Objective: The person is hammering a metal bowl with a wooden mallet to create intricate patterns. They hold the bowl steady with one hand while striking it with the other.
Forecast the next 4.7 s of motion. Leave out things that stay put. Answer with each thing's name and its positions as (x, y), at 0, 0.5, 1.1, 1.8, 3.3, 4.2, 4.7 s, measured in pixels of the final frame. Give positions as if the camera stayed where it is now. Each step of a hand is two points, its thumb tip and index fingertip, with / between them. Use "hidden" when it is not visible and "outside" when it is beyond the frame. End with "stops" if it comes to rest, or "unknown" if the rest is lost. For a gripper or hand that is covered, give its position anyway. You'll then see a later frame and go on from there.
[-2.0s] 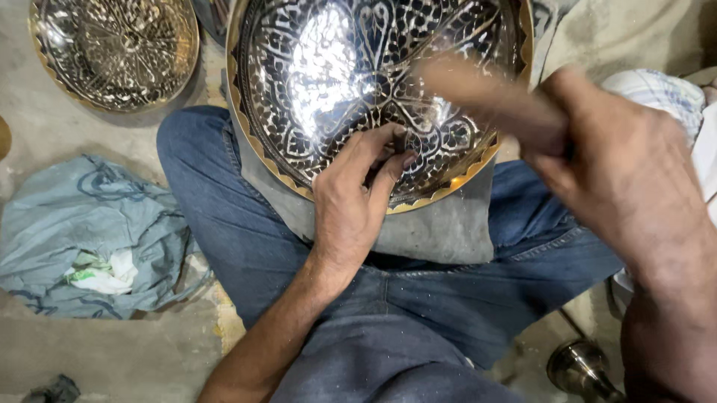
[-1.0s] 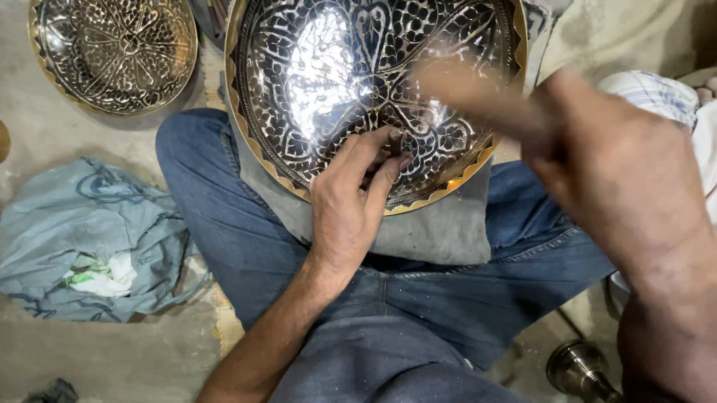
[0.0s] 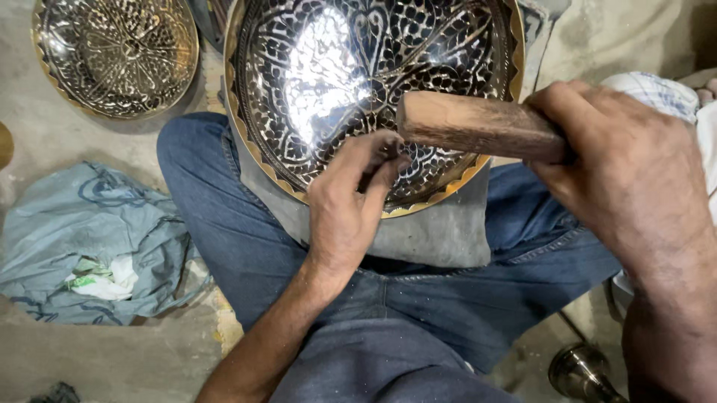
wooden mallet: (502, 129) (490, 140) (488, 116) (484, 123) (487, 145) (490, 150) (481, 162)
small metal chisel: (394, 149) (385, 150) (391, 149) (391, 149) (391, 148) (393, 151) (384, 160)
right hand: (527, 141)/(544, 115) (520, 162)/(535, 126) (517, 160)/(542, 122) (517, 152)/(537, 128) (531, 170)/(540, 130) (531, 177)/(536, 140) (519, 182)/(525, 149)

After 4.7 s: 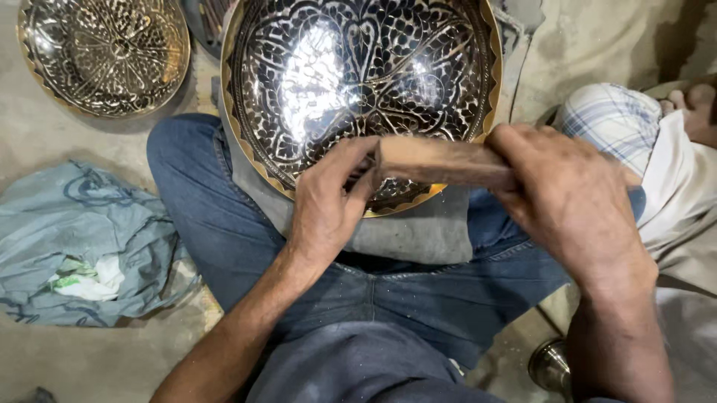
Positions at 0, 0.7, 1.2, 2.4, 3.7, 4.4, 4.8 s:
wooden mallet: (465, 165) (490, 123) (473, 157) (496, 134) (471, 147) (475, 142) (466, 158)
small metal chisel: (372, 162) (391, 147) (390, 148) (394, 149) (375, 153) (369, 145) (381, 148)
left hand: (379, 170)/(379, 137) (396, 167)/(388, 137) (394, 167)/(388, 137) (394, 172)/(389, 141) (375, 170)/(374, 136) (370, 161)/(368, 131) (382, 172)/(383, 152)
right hand: (500, 184)/(506, 153) (523, 167)/(533, 136) (515, 180)/(528, 160) (500, 187)/(525, 157) (496, 159)/(515, 141) (497, 161)/(520, 142) (495, 180)/(505, 145)

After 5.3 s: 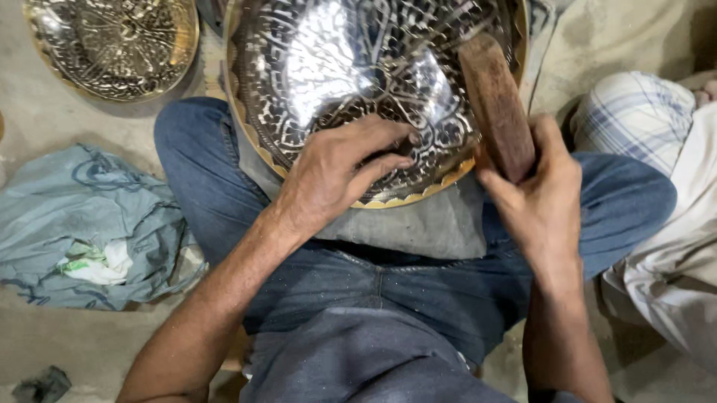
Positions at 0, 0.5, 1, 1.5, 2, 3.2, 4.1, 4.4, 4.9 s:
wooden mallet: (501, 118) (489, 151) (507, 139) (523, 131) (510, 141) (509, 149) (487, 162) (480, 162) (505, 164)
right hand: (481, 167)/(511, 140) (514, 185)/(528, 136) (520, 182)/(542, 138) (526, 166)/(552, 128) (531, 177)/(551, 136) (521, 170)/(535, 133) (512, 189)/(528, 158) (510, 190)/(525, 161) (504, 196)/(531, 169)

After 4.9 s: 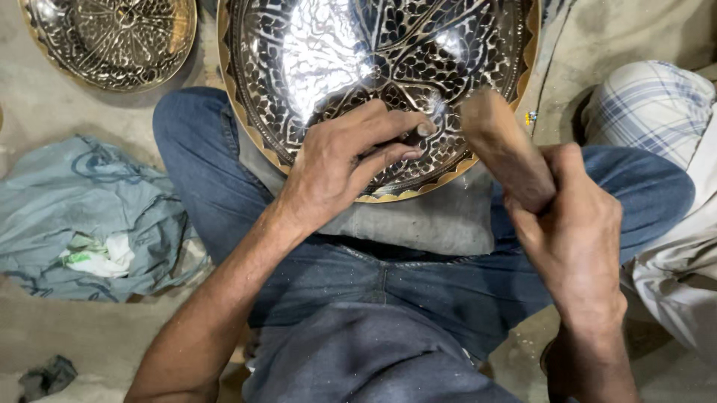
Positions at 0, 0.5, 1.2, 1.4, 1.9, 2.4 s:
wooden mallet: (512, 157) (492, 160) (491, 125) (491, 115) (522, 79) (525, 76)
small metal chisel: (418, 133) (412, 138) (397, 119) stops
left hand: (407, 156)/(420, 121) (406, 155)/(419, 125) (399, 138)/(395, 105) (403, 138)/(398, 114) (399, 138)/(393, 107) (398, 138)/(397, 106)
right hand: (510, 190)/(539, 163) (514, 192)/(529, 159) (521, 139)/(544, 121) (523, 115)/(556, 113) (547, 117)/(573, 85) (529, 121)/(565, 88)

